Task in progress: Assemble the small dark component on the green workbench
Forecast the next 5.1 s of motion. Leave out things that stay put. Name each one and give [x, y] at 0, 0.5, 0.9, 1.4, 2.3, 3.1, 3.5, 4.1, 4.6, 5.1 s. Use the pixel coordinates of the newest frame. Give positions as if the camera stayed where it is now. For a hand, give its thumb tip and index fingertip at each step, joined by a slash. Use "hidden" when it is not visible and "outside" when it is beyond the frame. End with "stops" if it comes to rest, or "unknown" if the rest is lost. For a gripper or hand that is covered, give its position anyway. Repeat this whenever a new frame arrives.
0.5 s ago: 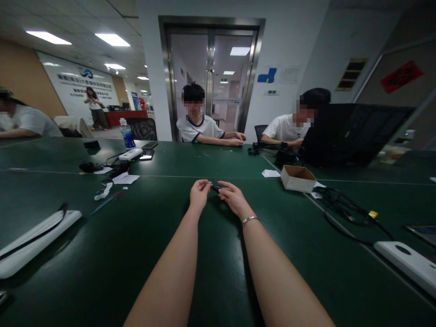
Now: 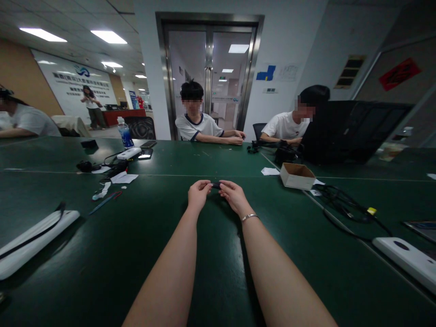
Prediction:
left hand: [211, 185]/[211, 182] [211, 184]/[210, 184] [210, 183]/[210, 186] [209, 182]/[209, 188] [207, 179]/[207, 191] stops

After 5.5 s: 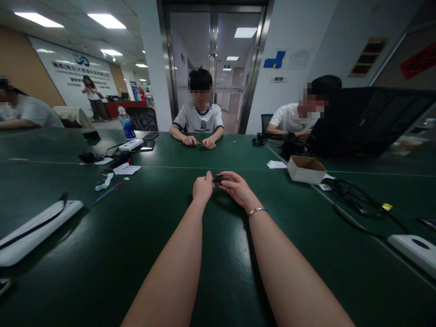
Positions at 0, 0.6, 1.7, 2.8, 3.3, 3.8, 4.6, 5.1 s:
left hand: [208, 171]/[213, 187] [208, 171]/[213, 187] [214, 173]/[215, 181] [213, 175]/[214, 174] [213, 175]/[212, 173] [213, 177]/[214, 174] stops
right hand: [221, 183]/[222, 174] [220, 182]/[221, 174] [223, 172]/[226, 177] [223, 172]/[227, 177] [222, 173]/[226, 177] [223, 173]/[225, 177] [221, 175]/[225, 178] [220, 177]/[223, 180]

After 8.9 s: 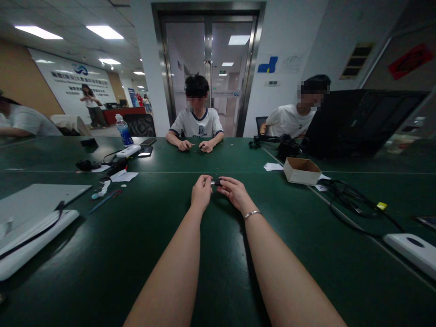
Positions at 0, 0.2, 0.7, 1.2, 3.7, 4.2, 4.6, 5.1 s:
small dark component with silver tip: [217, 183] [217, 183] [215, 183] [215, 181] [242, 205] [218, 188] stops
right hand: [218, 181]/[220, 179] [219, 181]/[220, 178] [218, 183]/[219, 178] [218, 182]/[220, 178] [235, 211]/[234, 200] [215, 196]/[216, 188] [213, 193]/[215, 190] [215, 192]/[214, 188]

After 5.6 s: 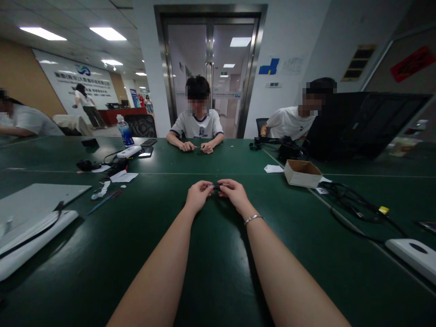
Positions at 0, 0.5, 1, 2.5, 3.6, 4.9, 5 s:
left hand: [213, 187]/[213, 185] [213, 186]/[213, 187] [212, 181]/[212, 189] [209, 180]/[211, 191] [207, 178]/[207, 193] [210, 184]/[211, 183] [210, 183]/[210, 184]

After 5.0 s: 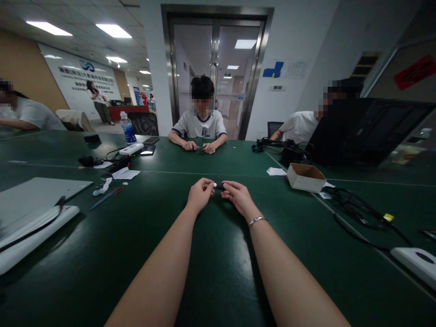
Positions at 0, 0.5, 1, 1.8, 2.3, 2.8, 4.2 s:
left hand: [213, 184]/[213, 184] [211, 181]/[210, 189] [210, 179]/[208, 194] [214, 186]/[213, 184] stops

